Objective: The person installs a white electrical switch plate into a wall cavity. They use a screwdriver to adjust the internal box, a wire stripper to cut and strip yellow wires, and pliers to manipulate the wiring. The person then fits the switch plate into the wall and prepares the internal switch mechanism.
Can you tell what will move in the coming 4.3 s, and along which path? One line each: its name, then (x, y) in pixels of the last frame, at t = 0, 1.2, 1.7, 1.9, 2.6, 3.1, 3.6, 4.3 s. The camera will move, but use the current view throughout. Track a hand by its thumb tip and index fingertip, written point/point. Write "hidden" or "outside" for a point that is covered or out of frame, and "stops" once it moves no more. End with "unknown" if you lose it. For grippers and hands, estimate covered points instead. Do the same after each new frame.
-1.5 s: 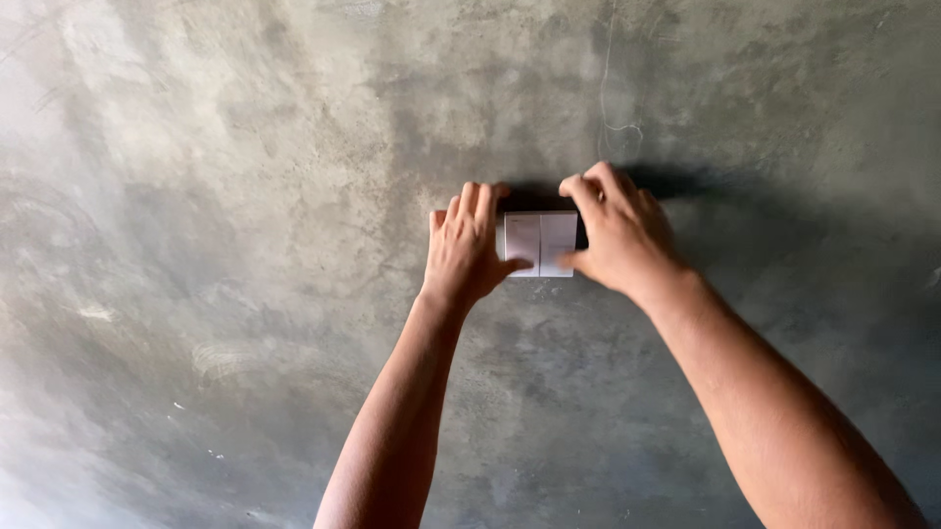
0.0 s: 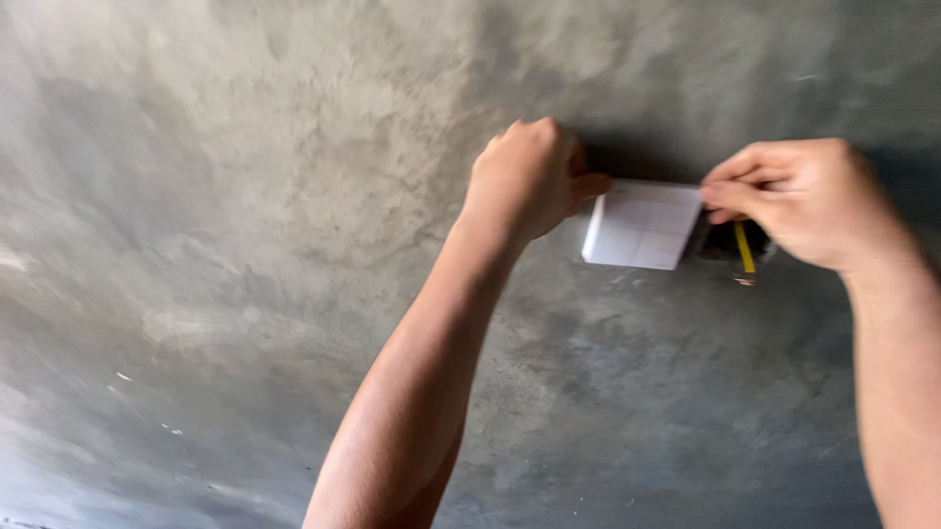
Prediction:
yellow electrical wires: (744, 250) (744, 250) (709, 231) (739, 242) hidden hidden hidden hidden
left hand: (606, 186)/(572, 181) (568, 185)/(521, 161) (579, 268)/(606, 181) (592, 271)/(624, 180) outside outside outside outside
right hand: (711, 192)/(708, 185) (717, 196)/(705, 188) (655, 257)/(666, 238) (676, 256)/(685, 241) outside outside outside outside

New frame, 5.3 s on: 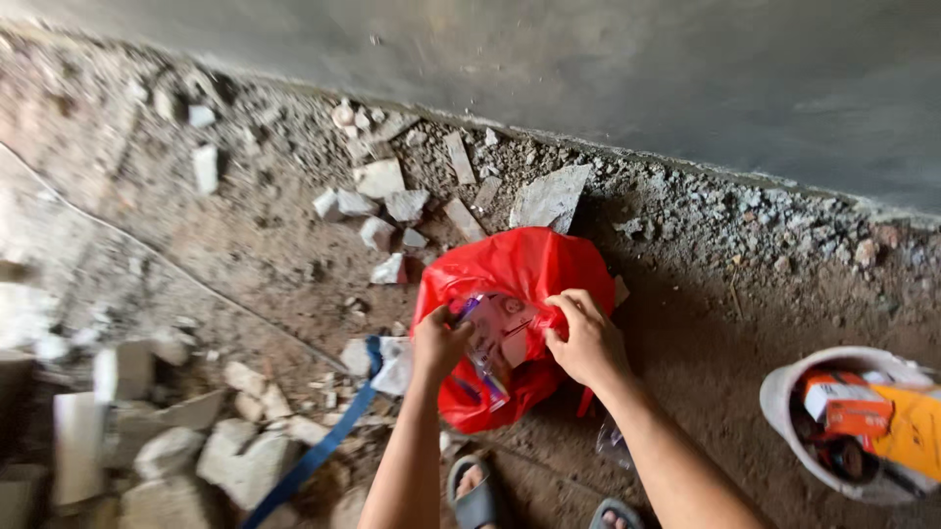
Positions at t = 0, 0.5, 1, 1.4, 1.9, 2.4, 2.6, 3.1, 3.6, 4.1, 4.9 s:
red plastic bag: (509, 316) outside stops
clear plastic wrapper: (485, 350) outside hidden hidden hidden hidden hidden hidden hidden hidden hidden

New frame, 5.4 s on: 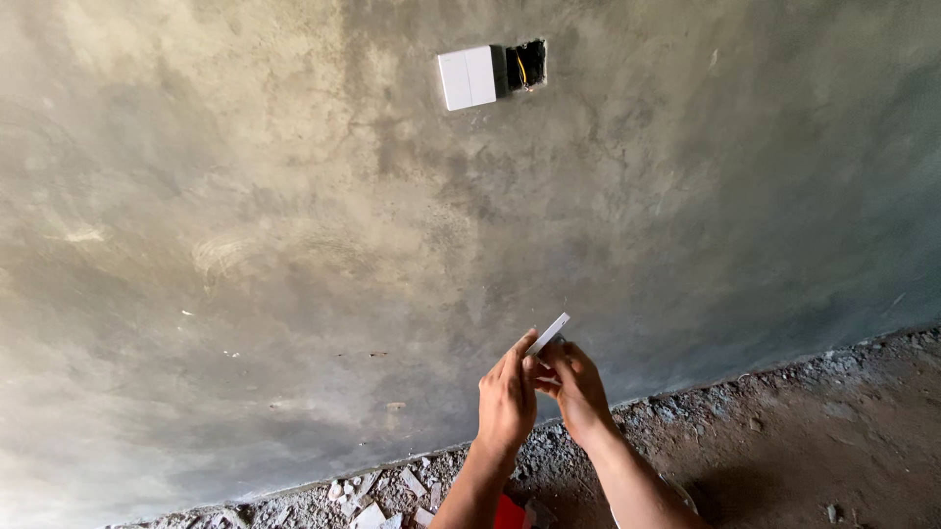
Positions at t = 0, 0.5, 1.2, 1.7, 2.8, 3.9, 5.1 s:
white socket mechanism: (550, 338) (579, 349) (541, 337) (533, 331) (528, 325) (523, 321) (521, 308)
white faceplate with round hole: (548, 334) (576, 345) (530, 318) (523, 316) (513, 326) (502, 312) (507, 442)
left hand: (527, 354)/(531, 332) (562, 390)/(553, 349) (519, 337)/(523, 321) (508, 335)/(518, 321) (541, 381)/(542, 345) (495, 363)/(500, 332) (483, 365)/(487, 359)
right hand: (556, 346)/(541, 353) (590, 346)/(562, 355) (540, 352)/(558, 315) (531, 338)/(540, 313) (522, 340)/(536, 303) (512, 338)/(529, 296) (528, 304)/(523, 291)

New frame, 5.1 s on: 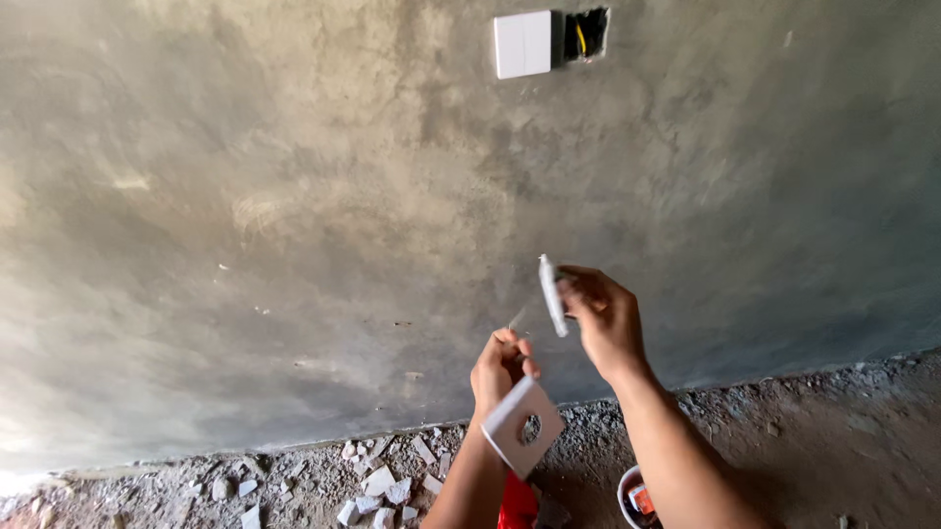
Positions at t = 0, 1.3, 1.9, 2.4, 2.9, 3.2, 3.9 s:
white socket mechanism: (556, 295) (525, 330) (535, 339) (493, 325) (500, 330) (499, 315) (459, 356)
white faceplate with round hole: (523, 428) hidden hidden hidden hidden hidden (506, 398)
left hand: (508, 350)/(513, 344) (524, 349)/(527, 343) (527, 329)/(509, 305) (494, 315)/(511, 298) (493, 326)/(503, 311) (471, 320)/(485, 295) (435, 331)/(452, 334)
right hand: (564, 292)/(559, 278) (535, 334)/(529, 308) (554, 304)/(534, 317) (520, 359)/(514, 312) (509, 361)/(512, 312) (505, 339)/(506, 308) (506, 332)/(509, 319)

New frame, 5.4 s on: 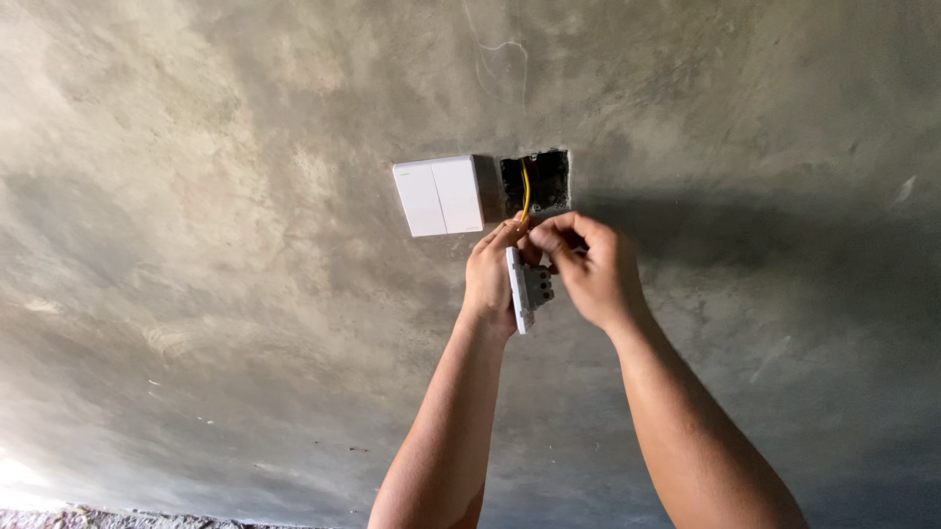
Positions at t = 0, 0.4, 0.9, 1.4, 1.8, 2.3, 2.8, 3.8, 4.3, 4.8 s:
white socket mechanism: (526, 288) (508, 305) (532, 301) (524, 309) (531, 298) (497, 395) (411, 474) outside outside outside
yellow electrical wires: (526, 195) (519, 200) (524, 193) (524, 199) (531, 190) (500, 206) stops
left hand: (514, 219)/(531, 226) (495, 223)/(511, 256) (520, 221)/(534, 244) (512, 223)/(526, 243) (517, 216)/(533, 235) (469, 302)/(492, 309) (394, 441)/(410, 417) outside outside outside
right hand: (539, 230)/(541, 234) (535, 244)/(537, 237) (543, 239)/(540, 244) (528, 237)/(537, 232) (537, 229)/(543, 230) (542, 367)/(544, 333) (410, 491)/(428, 450) outside outside outside

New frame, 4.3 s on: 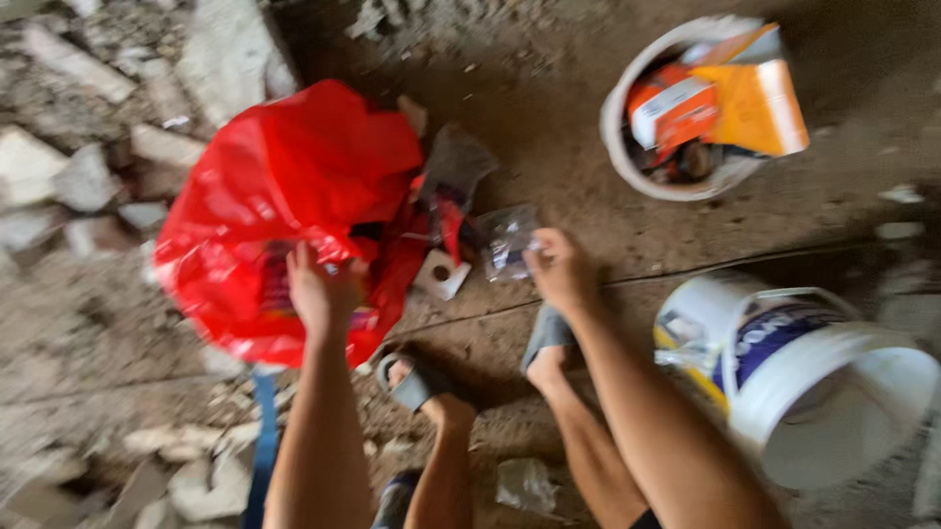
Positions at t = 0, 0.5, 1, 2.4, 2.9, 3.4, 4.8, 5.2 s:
orange-handled pliers: (448, 228) (497, 218) (514, 206) hidden hidden hidden hidden hidden
left hand: (356, 261)/(311, 242) (376, 272)/(351, 260) (402, 310)/(381, 299) unknown
right hand: (524, 252)/(534, 237) (506, 236)/(516, 214) (529, 203)/(543, 189) unknown

